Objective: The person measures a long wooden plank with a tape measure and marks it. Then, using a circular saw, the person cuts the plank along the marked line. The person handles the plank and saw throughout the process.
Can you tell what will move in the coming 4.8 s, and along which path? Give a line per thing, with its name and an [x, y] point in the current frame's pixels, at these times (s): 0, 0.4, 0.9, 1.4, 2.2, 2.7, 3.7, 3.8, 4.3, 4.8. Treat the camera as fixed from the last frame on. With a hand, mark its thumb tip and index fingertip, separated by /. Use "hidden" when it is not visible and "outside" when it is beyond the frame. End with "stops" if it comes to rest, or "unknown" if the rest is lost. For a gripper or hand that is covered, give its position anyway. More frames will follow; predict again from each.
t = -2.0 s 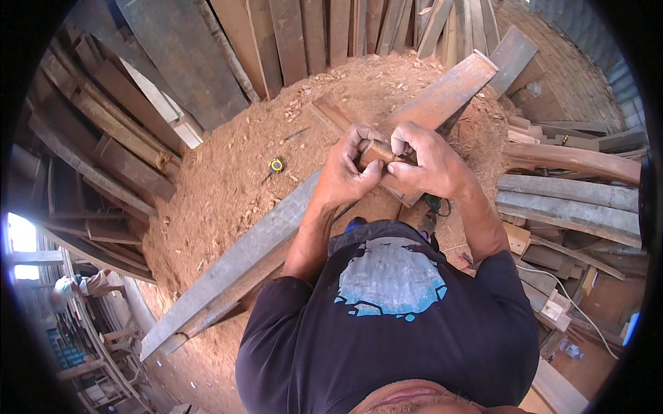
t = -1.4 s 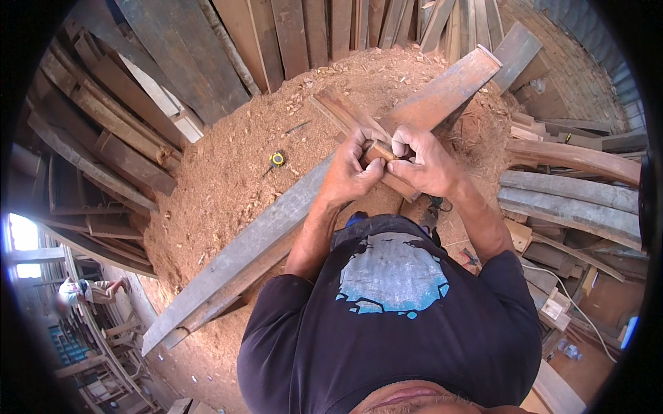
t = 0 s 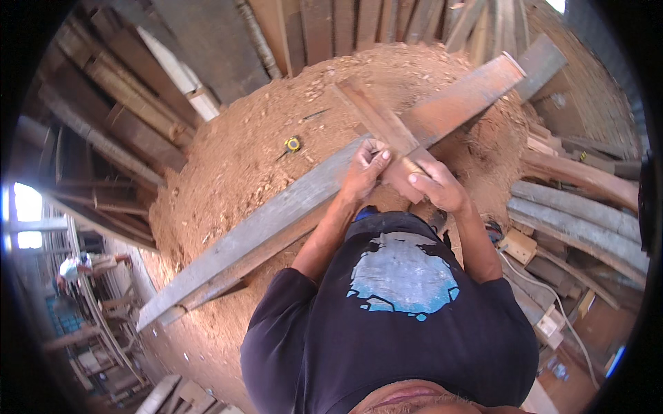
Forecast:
small reddish wooden block: [402, 173] [378, 166] [389, 174] [381, 173] [397, 147] [392, 149] [382, 154] [383, 159] [387, 169] [385, 166]
left hand: [386, 151]/[387, 149] [374, 158]/[377, 153] [389, 173]/[386, 155] [376, 171]/[386, 155] [410, 171]/[383, 128] [412, 172]/[379, 128] [377, 148]/[366, 126] [378, 153]/[365, 127] [373, 161]/[371, 149] [374, 163]/[363, 139]
right hand: [412, 175]/[405, 166] [405, 165]/[402, 169] [402, 147]/[396, 169] [410, 147]/[401, 137] [406, 166]/[417, 158] [405, 155]/[414, 157] [411, 172]/[412, 160] [413, 175]/[413, 161] [412, 180]/[411, 165] [414, 172]/[411, 163]

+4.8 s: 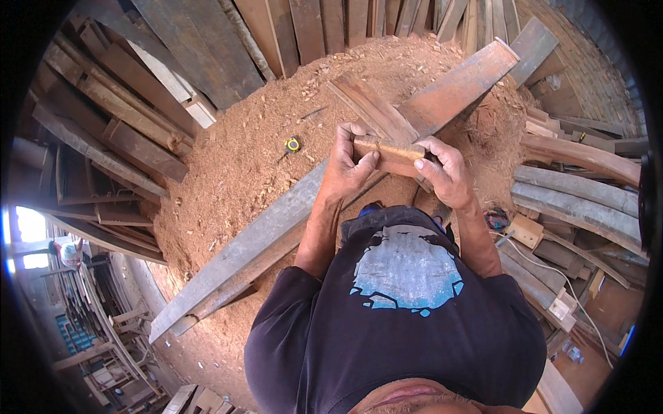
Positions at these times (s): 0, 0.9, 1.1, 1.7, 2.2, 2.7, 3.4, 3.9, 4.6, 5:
small reddish wooden block: [388, 157] [386, 157] [387, 158] [386, 157] [376, 200] hidden hidden hidden hidden hidden
short brown wooden board: [373, 110] [373, 110] [373, 110] [373, 110] [373, 110] [373, 110] [373, 110] [373, 110] [441, 99] [457, 106]
thin grey wooden strip: hidden hidden hidden hidden [378, 171] [378, 171] [378, 171] [378, 171] [433, 146] [442, 156]
left hand: [377, 156]/[364, 132] [374, 154]/[361, 131] [376, 154]/[364, 131] [372, 153]/[364, 132] [370, 200]/[361, 194] [200, 277]/[200, 266] [373, 186]/[366, 156] [368, 170]/[367, 152] [423, 167]/[421, 147] [418, 165]/[407, 139]
right hand: [418, 162]/[414, 153] [415, 161]/[412, 154] [416, 161]/[412, 155] [413, 161]/[410, 154] [419, 150]/[417, 152] [382, 154]/[382, 152] [436, 188]/[438, 189] [435, 190]/[437, 191] [428, 145]/[423, 145] [455, 147]/[450, 146]

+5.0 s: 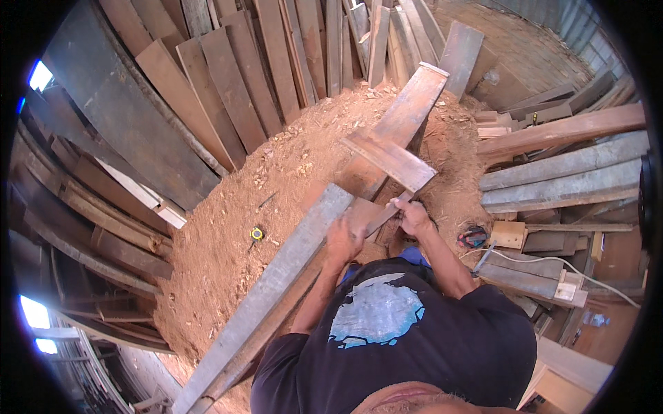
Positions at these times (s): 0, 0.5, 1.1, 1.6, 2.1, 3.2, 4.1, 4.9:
short brown wooden board: [390, 158] [408, 124] [387, 118] stops
thin grey wooden strip: [387, 212] [394, 160] [381, 159] stops
left hand: [364, 231]/[347, 210] [333, 262]/[307, 252] [334, 258]/[307, 249] [320, 259]/[307, 230] [316, 250]/[304, 216] [366, 323]/[368, 321] [334, 347]/[337, 346] [313, 349]/[317, 348]
right hand: [397, 201]/[392, 201] [403, 152]/[401, 154] [391, 212]/[393, 215] [417, 269]/[419, 272] [418, 262]/[421, 266] [370, 226]/[366, 217] [293, 257]/[300, 252] [270, 291]/[265, 275]

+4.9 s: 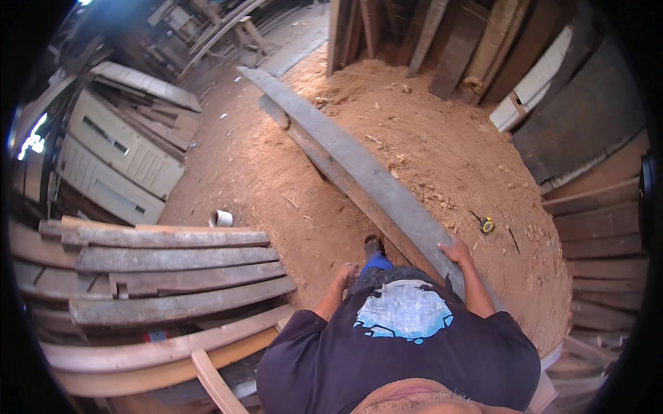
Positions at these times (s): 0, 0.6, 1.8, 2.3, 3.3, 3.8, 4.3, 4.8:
long grey wooden plank: [373, 178] [367, 185] [365, 206] [362, 205] [373, 190] stops
left hand: [357, 264]/[356, 266] [318, 156]/[322, 170] [319, 147]/[330, 151] [316, 143]/[327, 146] [336, 152]/[321, 162] [365, 179]/[353, 173] [361, 179]/[354, 176] [346, 178]/[349, 183]
right hand: [438, 245]/[450, 235] [408, 207]/[421, 207] [403, 218]/[411, 220] [401, 213]/[410, 214] [404, 207]/[413, 207] [404, 203]/[409, 208] [404, 204]/[412, 206] [386, 185]/[398, 190]

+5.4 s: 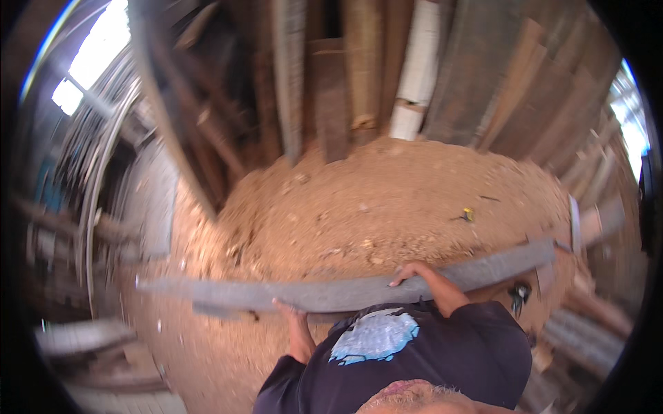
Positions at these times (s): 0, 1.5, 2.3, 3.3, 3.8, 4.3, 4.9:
long grey wooden plank: [342, 295] [336, 311] [366, 336] [335, 350] [258, 348] [205, 347] [233, 359]
left hand: [272, 298]/[285, 288] [261, 314]/[273, 297] [274, 326]/[291, 312] [259, 341]/[272, 323] [218, 357]/[225, 335] [190, 377]/[198, 354] outside
right hand: [390, 288]/[395, 284] [397, 315]/[409, 299] [411, 345]/[423, 330] [408, 367]/[425, 348] [379, 366]/[394, 343] [366, 360]/[375, 341] [393, 365]/[414, 348]

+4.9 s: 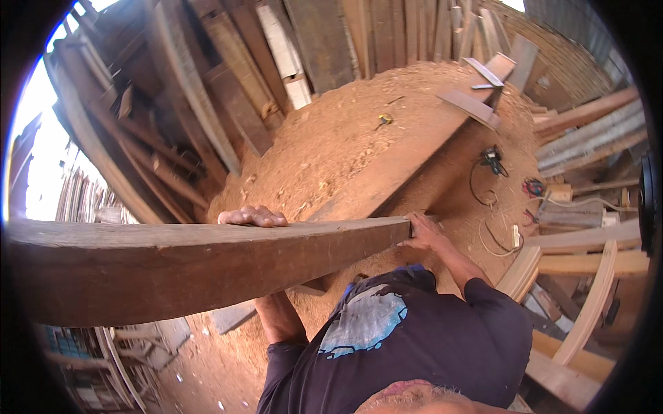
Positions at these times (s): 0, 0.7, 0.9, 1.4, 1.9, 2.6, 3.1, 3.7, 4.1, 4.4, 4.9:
long grey wooden plank: [228, 264] [420, 82] [432, 59] [437, 26] [431, 38] [369, 79] [252, 44] [326, 1] [396, 16] [438, 15] [479, 26]
left hand: [229, 253]/[247, 213] [398, 139]/[366, 85] [434, 114]/[385, 68] [435, 67]/[417, 37] [373, 59]/[344, 22] [232, 75]/[153, 62] [183, 70]/[121, 76] [292, 28]/outside [344, 177]/[341, 170] unknown
right hand: [402, 245]/[406, 218] [524, 199]/[516, 146] [504, 190]/[507, 131] [491, 147]/[489, 111] [489, 147]/[489, 115] [486, 173]/[451, 124] [379, 189]/[350, 138] [405, 44]/[354, 24] [437, 35]/[397, 25] [468, 48]/[437, 38] [492, 52]/[475, 49]

